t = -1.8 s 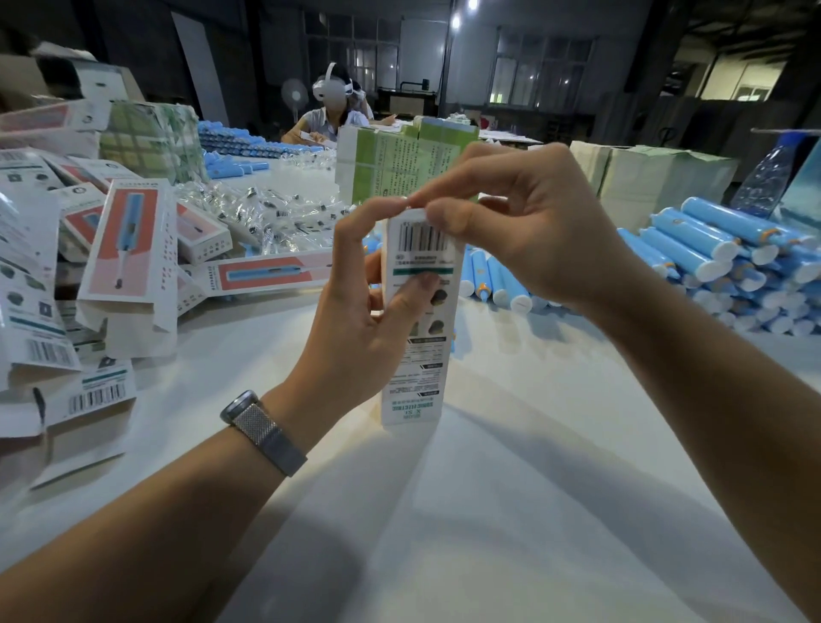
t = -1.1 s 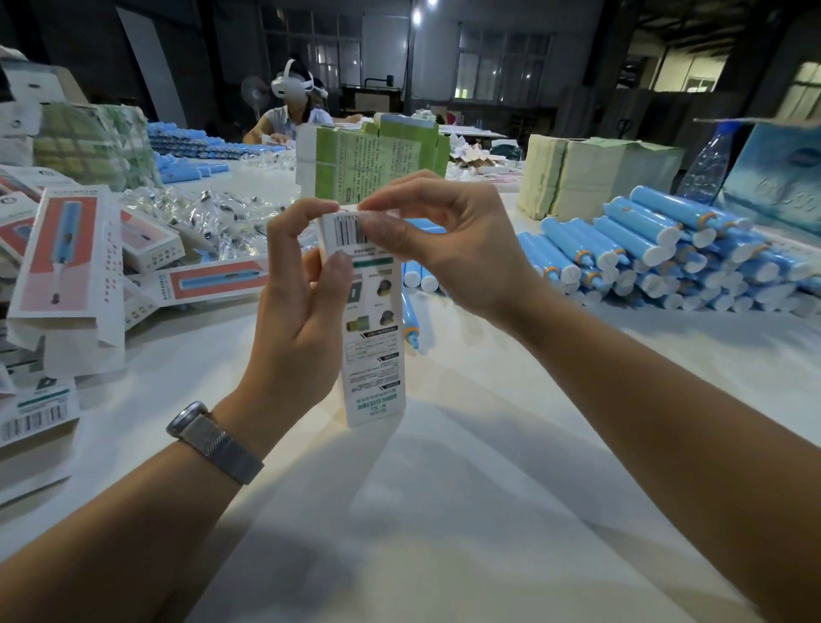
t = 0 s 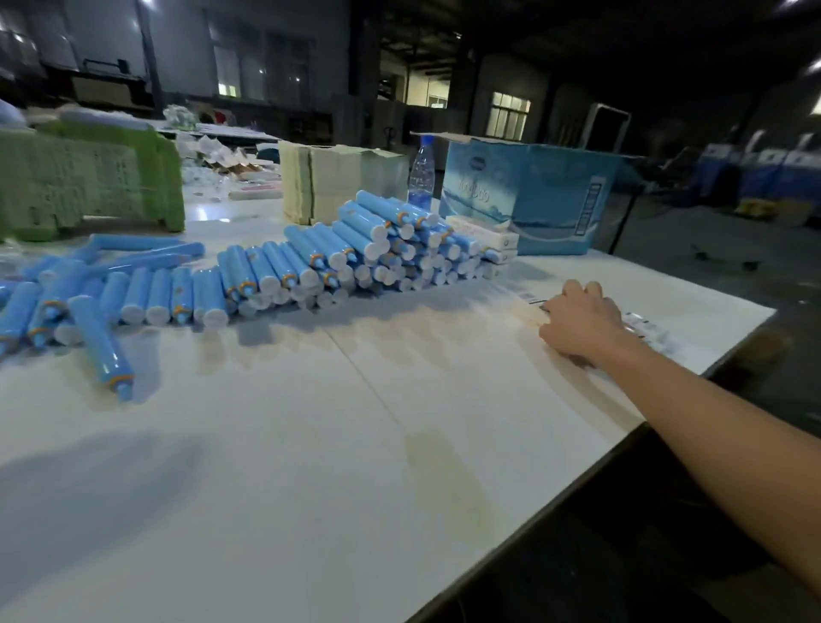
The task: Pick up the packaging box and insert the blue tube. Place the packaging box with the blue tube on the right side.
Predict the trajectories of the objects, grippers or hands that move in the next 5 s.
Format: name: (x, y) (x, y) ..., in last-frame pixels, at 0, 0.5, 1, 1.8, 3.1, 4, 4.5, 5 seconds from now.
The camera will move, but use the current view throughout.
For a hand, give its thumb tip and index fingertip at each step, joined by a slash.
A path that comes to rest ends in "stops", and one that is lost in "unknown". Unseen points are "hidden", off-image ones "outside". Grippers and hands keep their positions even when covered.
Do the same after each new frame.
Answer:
blue tube with orange ring: (100, 344) (100, 344) (100, 344) (100, 344) outside outside hidden hidden

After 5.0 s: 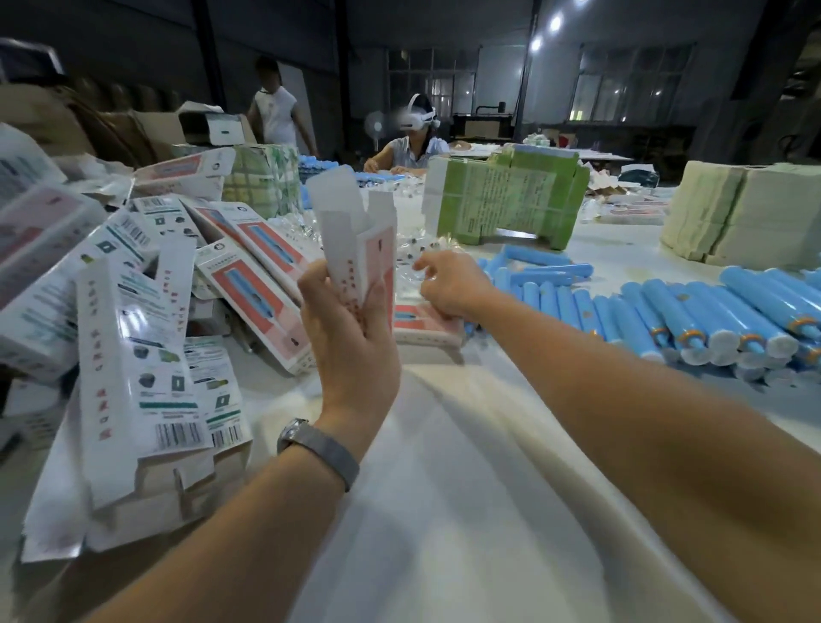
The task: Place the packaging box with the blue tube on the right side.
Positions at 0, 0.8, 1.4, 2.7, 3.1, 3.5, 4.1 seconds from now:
white and pink packaging box: (368, 276) (430, 283) (464, 303) (528, 396) (560, 427) (588, 445) (608, 464)
brush head in clear wrapper: hidden (509, 192) (503, 231) hidden hidden hidden hidden
left hand: (373, 277)/(341, 263) (409, 295)/(386, 268) (443, 309)/(420, 281) (480, 293)/(460, 223) (489, 298)/(487, 251) (498, 304)/(480, 248) (521, 314)/(501, 249)
right hand: (428, 284)/(414, 269) (549, 175)/(565, 151) (483, 236)/(512, 215) (498, 289)/(536, 218) (512, 302)/(525, 254) (519, 300)/(530, 246) (532, 267)/(514, 256)

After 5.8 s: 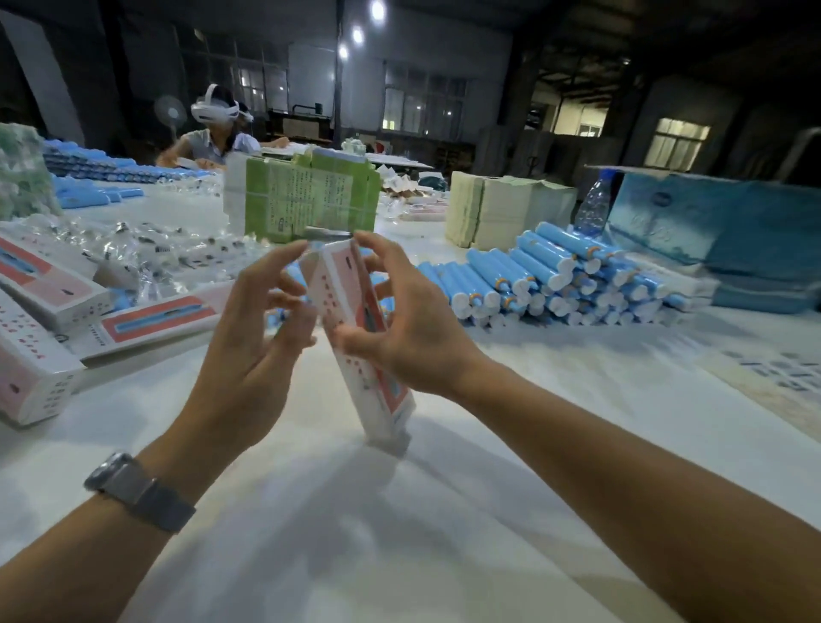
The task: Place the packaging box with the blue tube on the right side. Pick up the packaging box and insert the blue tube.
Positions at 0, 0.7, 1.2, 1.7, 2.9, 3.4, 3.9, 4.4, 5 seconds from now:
white and pink packaging box: (362, 337) (755, 382) (718, 370) hidden hidden hidden hidden hidden hidden
white and pink packaging box: (28, 360) (28, 360) (28, 360) outside (221, 302) (210, 268) (216, 279) (218, 277) (185, 272)
blue tube with orange ring: hidden hidden hidden hidden hidden (374, 212) (346, 168) (298, 190) hidden
left hand: (296, 298)/(297, 246) (258, 348)/(266, 327) (167, 297)/(172, 280) (67, 344)/(58, 279) (264, 300)/(237, 260) (250, 303)/(217, 266) (262, 308)/(235, 265) (263, 308)/(234, 265) (249, 301)/(219, 262)
right hand: (330, 332)/(353, 234) (725, 384)/(701, 354) (236, 236)/(238, 246) (199, 271)/(193, 274) (394, 306)/(403, 286) (360, 244)/(376, 188) (311, 211)/(360, 119) (304, 172)/(334, 109) (255, 257)/(252, 241)

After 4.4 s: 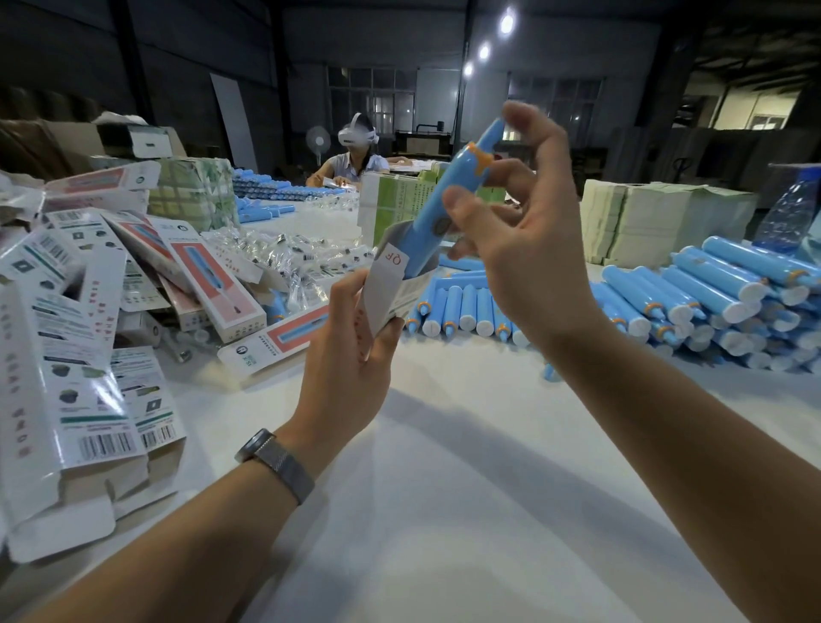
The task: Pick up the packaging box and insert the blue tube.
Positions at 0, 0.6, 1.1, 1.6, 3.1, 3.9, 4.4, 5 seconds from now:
white and pink packaging box: (389, 295) (372, 288) (281, 267) (291, 265) (403, 345) (413, 363) (421, 364) (427, 363)
left hand: (396, 320)/(375, 277) (384, 311)/(363, 274) (300, 282)/(265, 254) (312, 283)/(274, 249) (403, 312)/(373, 252) (412, 301)/(407, 260) (420, 304)/(403, 249) (433, 306)/(417, 248)
right hand: (453, 187)/(490, 121) (395, 270)/(393, 255) (341, 274)/(336, 265) (332, 280)/(324, 286) (413, 286)/(422, 226) (426, 302)/(430, 264) (431, 273)/(424, 256) (433, 258)/(427, 250)

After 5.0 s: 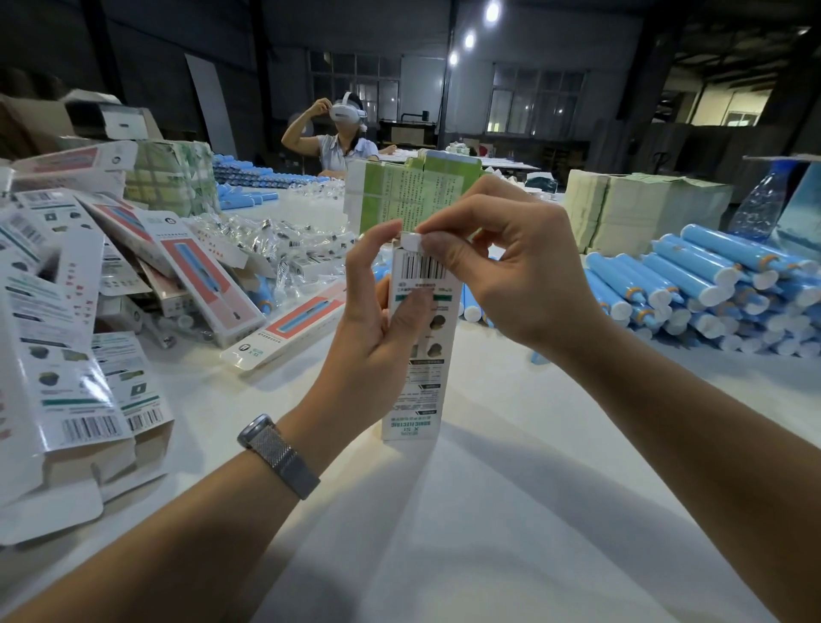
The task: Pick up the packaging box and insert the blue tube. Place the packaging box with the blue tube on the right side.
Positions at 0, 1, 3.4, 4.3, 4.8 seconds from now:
white and pink packaging box: (421, 337) (414, 340) outside hidden hidden
white and pink packaging box: (203, 277) (203, 277) hidden (200, 262) (201, 246)
left hand: (424, 286)/(409, 226) (409, 284)/(402, 239) (408, 308)/(421, 314) (245, 303)/(244, 295) (244, 306)/(257, 269)
right hand: (424, 237)/(418, 229) (424, 239)/(419, 214) (801, 395)/(789, 358) (351, 282)/(338, 275) (344, 301)/(330, 291)

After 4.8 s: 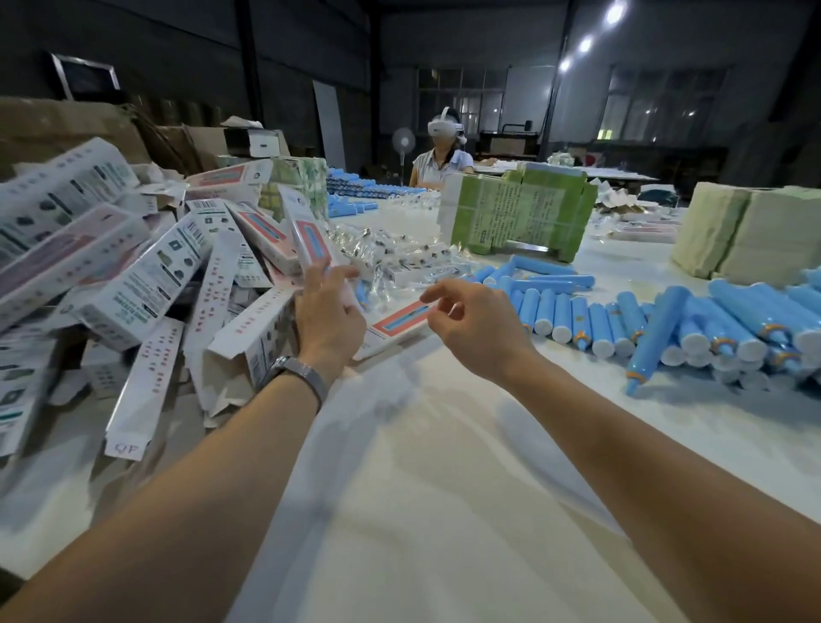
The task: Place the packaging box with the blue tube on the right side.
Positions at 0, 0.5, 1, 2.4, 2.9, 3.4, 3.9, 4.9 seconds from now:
white and pink packaging box: (314, 251) (473, 275) (442, 299) (442, 312) (445, 297) (458, 286) (402, 261) (380, 258)
blue tube with orange ring: hidden hidden hidden hidden (567, 197) (522, 193) hidden hidden
left hand: (342, 306)/(356, 273) (448, 317)/(462, 247) (476, 301)/(445, 262) (462, 311)/(452, 279) (462, 306)/(448, 279) (470, 315)/(461, 288) (414, 285)/(392, 260) (396, 276)/(368, 247)
right hand: (431, 309)/(419, 298) (479, 271)/(492, 206) (501, 274)/(498, 244) (579, 354)/(579, 341) (617, 133)/(651, 120) (535, 129)/(601, 102) (480, 230)/(472, 222) (423, 230)/(412, 233)

